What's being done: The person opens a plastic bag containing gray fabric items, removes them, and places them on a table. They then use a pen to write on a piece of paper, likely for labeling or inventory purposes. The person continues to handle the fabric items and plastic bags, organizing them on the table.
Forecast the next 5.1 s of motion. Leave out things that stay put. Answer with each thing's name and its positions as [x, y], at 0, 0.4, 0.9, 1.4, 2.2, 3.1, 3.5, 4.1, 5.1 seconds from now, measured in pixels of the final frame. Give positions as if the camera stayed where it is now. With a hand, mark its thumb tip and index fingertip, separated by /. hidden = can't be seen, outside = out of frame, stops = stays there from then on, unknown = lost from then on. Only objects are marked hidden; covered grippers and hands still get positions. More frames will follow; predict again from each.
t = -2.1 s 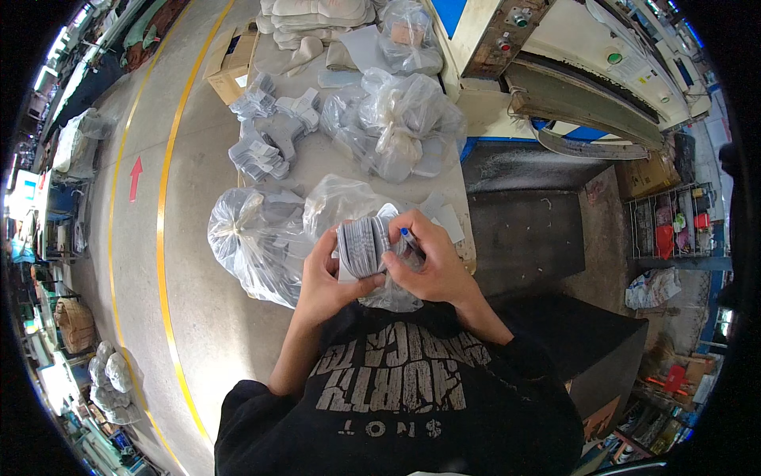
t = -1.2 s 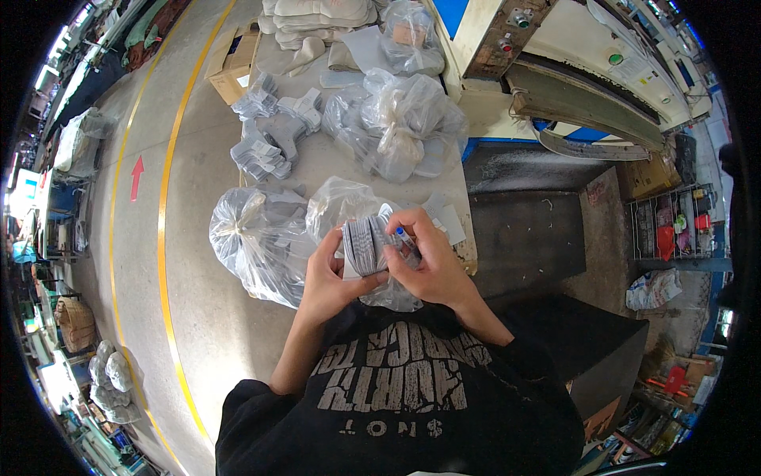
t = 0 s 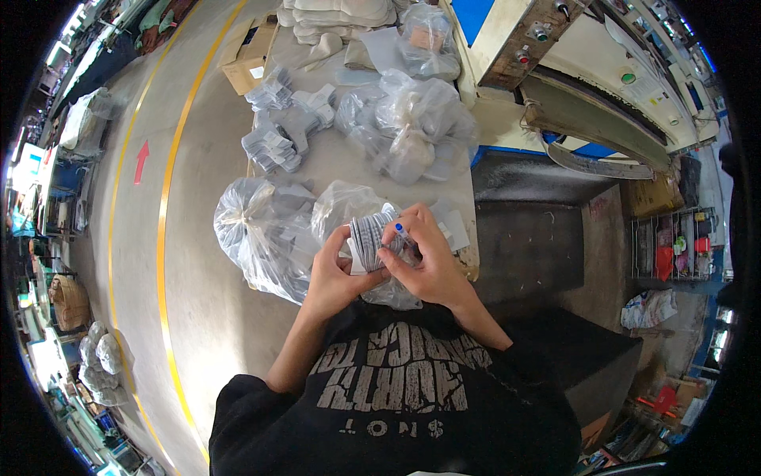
small stack of gray fabric pieces: [372, 240] [370, 240] [371, 237] [370, 236] [369, 210] stops
pen with blue end: [404, 236] [401, 241] [398, 243] [394, 236] [420, 214] [477, 51] [499, 58] [520, 134] hidden
clear plastic bag for gray fabric pads: [419, 111] [419, 111] [419, 111] [419, 111] [419, 111] [430, 91] [434, 157] [416, 188] [413, 220]
crumpled open clear plastic bag: [345, 207] [345, 207] [345, 207] [345, 207] [369, 196] [354, 200] stops
left hand: [385, 270]/[364, 233] [384, 269]/[364, 231] [384, 269]/[364, 230] [379, 268]/[362, 231] [363, 238]/[351, 203] [342, 233]/[343, 224] [350, 186]/[411, 205] [363, 198]/[375, 190] [361, 208]/[396, 228]
right hand: [382, 256]/[388, 237] [380, 257]/[383, 243] [379, 254]/[381, 239] [374, 253]/[381, 235] [411, 222]/[419, 205] [455, 54]/[457, 43] [478, 87]/[463, 80] [493, 152]/[490, 134] [442, 177]/[435, 187]

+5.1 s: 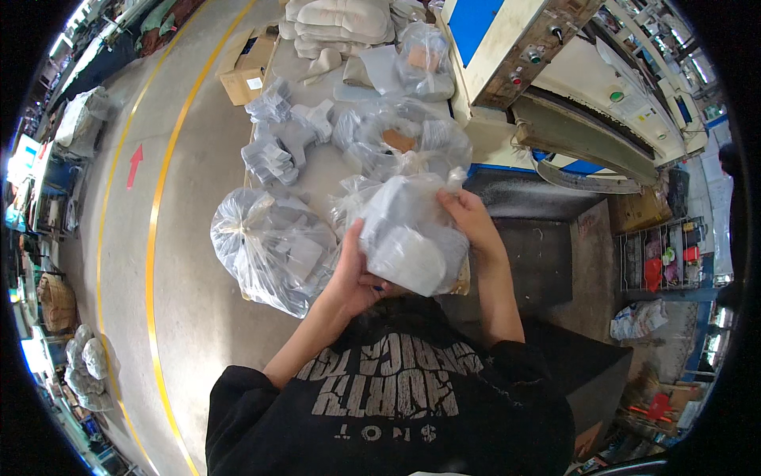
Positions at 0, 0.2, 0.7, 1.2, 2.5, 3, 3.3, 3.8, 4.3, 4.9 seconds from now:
pen with blue end: hidden hidden hidden [462, 192] [390, 214] [377, 281] [379, 281] [378, 285] [381, 280] [387, 274]
clear plastic bag for gray fabric pads: [410, 232] [441, 231] [450, 233] [428, 222] [380, 251] [385, 249] [385, 249] stops
left hand: [360, 219]/[393, 240] [401, 261]/[404, 259] [379, 275]/[383, 271] [366, 238]/[367, 218] [373, 227]/[367, 213] [374, 286]/[372, 274] [374, 289]/[374, 272] [376, 287]/[375, 272] [373, 287]/[372, 274] [368, 270]/[362, 266]
right hand: [438, 191]/[430, 201] [481, 193]/[469, 202] [480, 204]/[471, 216] [445, 207]/[441, 209] [387, 227]/[391, 211] [382, 289]/[387, 276] [385, 290]/[389, 276] [386, 294]/[388, 281] [389, 292]/[389, 278] [387, 283]/[385, 269]

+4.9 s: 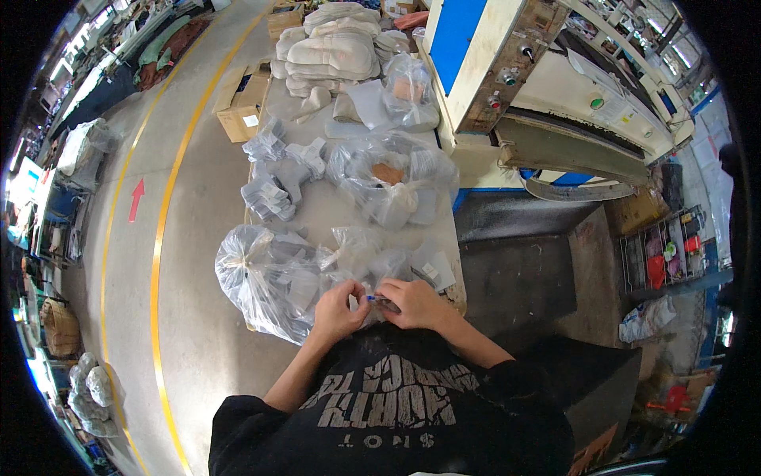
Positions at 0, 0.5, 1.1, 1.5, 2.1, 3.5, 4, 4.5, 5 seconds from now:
pen with blue end: [383, 302] [380, 300] [389, 305] [419, 321] [440, 250] [424, 284] stops
clear plastic bag for gray fabric pads: [380, 274] [381, 273] [377, 280] [378, 283] [324, 304] [291, 277] stops
T-shaped gray fabric bundle with label: [428, 263] [428, 263] [428, 263] [428, 263] [422, 242] [427, 250] stops
left hand: [365, 300]/[359, 296] [364, 295]/[357, 295] [364, 301]/[360, 302] [361, 298]/[360, 298] [267, 289]/[278, 291] [241, 250]/[239, 250] stops
right hand: [384, 311]/[380, 298] [383, 312]/[382, 299] [387, 319]/[386, 306] [415, 335]/[407, 329] [434, 262]/[440, 244] [414, 265]/[409, 276] stops

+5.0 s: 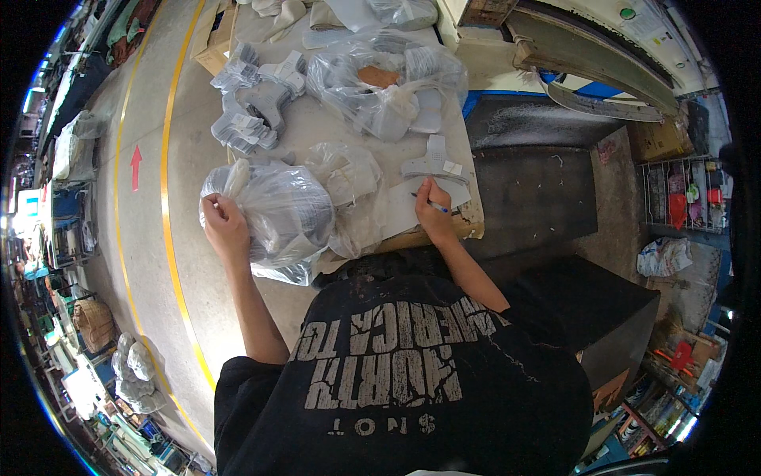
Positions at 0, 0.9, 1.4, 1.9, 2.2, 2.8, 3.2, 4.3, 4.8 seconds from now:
pen with blue end: [433, 203] [434, 207] [445, 202] [412, 193] [412, 197] [410, 208] stops
clear plastic bag for gray fabric pads: [281, 214] [282, 214] [281, 214] [290, 218] [296, 228] [322, 258] [332, 246] [328, 255] [362, 252]
left hand: [222, 198]/[223, 199] [223, 197]/[224, 198] [224, 197]/[223, 198] [259, 214]/[235, 199] [272, 233]/[256, 224] [274, 258]/[262, 252] [278, 243]/[270, 239] [273, 274]/[267, 287] [331, 324]/[327, 262]
right hand: [422, 181]/[423, 192] [423, 184]/[425, 198] [429, 183]/[428, 187] [423, 203]/[426, 188] [352, 224]/[347, 188] [364, 242]/[354, 227] [417, 226]/[404, 214] [349, 277]/[341, 266] [359, 279]/[341, 223]

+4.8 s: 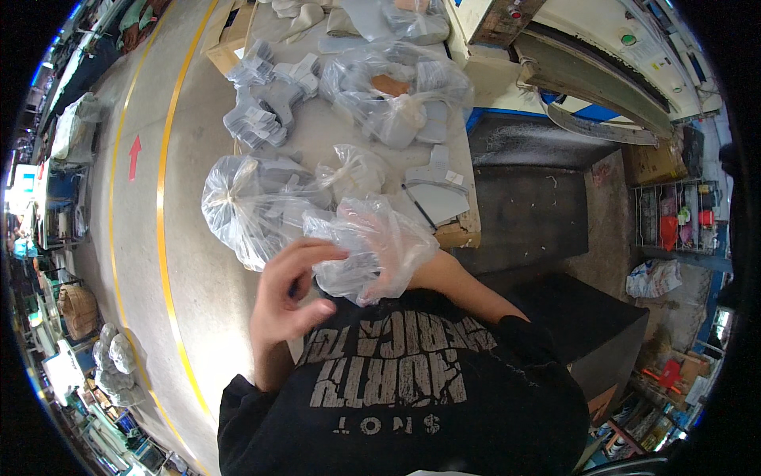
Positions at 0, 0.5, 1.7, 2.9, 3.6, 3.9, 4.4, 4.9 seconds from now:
clear plastic bag for gray fabric pads: [366, 248] [349, 239] [343, 242] [329, 200] stops
banded stack of gray fabric pads: hidden hidden [359, 238] [339, 234] [344, 240] [347, 241] [350, 243] [352, 245]
left hand: [338, 311]/[333, 253] [288, 273]/[310, 246] [318, 253]/[318, 236] [339, 249]/[332, 205] [352, 269]/[329, 198] [353, 271]/[330, 200] unknown
right hand: [359, 277]/[346, 219] [410, 249]/[406, 234] [352, 261]/[358, 226] [369, 225]/[354, 177] [383, 232]/[374, 203] [387, 236]/[376, 205] [391, 236]/[378, 217] [392, 241]/[373, 217]

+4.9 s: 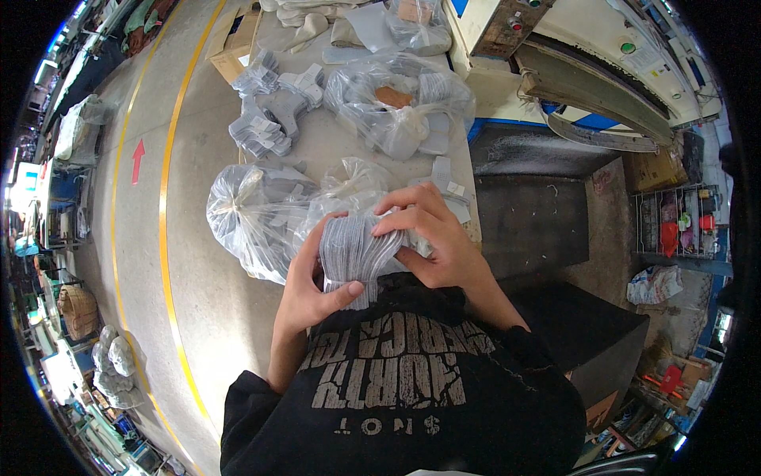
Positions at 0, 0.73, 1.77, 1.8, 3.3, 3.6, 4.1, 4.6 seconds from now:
clear plastic bag for gray fabric pads: [354, 206] [354, 206] [354, 206] [354, 206] [354, 206] [354, 206] [354, 206] [380, 233]
banded stack of gray fabric pads: [356, 256] [358, 259] [360, 268] [360, 269] [374, 269] [375, 268] [292, 232] [313, 239]
left hand: [362, 288]/[339, 213] [363, 291]/[339, 216] [339, 278]/[341, 222] [339, 278]/[341, 222] [360, 283]/[350, 224] [361, 281]/[351, 224] [240, 245]/[268, 210] [261, 243]/[290, 213]
right hand: [394, 253]/[377, 229] [398, 259]/[374, 235] [402, 269]/[368, 244] [401, 269]/[369, 244] [414, 275]/[373, 245] [414, 274]/[368, 239] [393, 237]/[374, 228] [378, 244]/[380, 213]

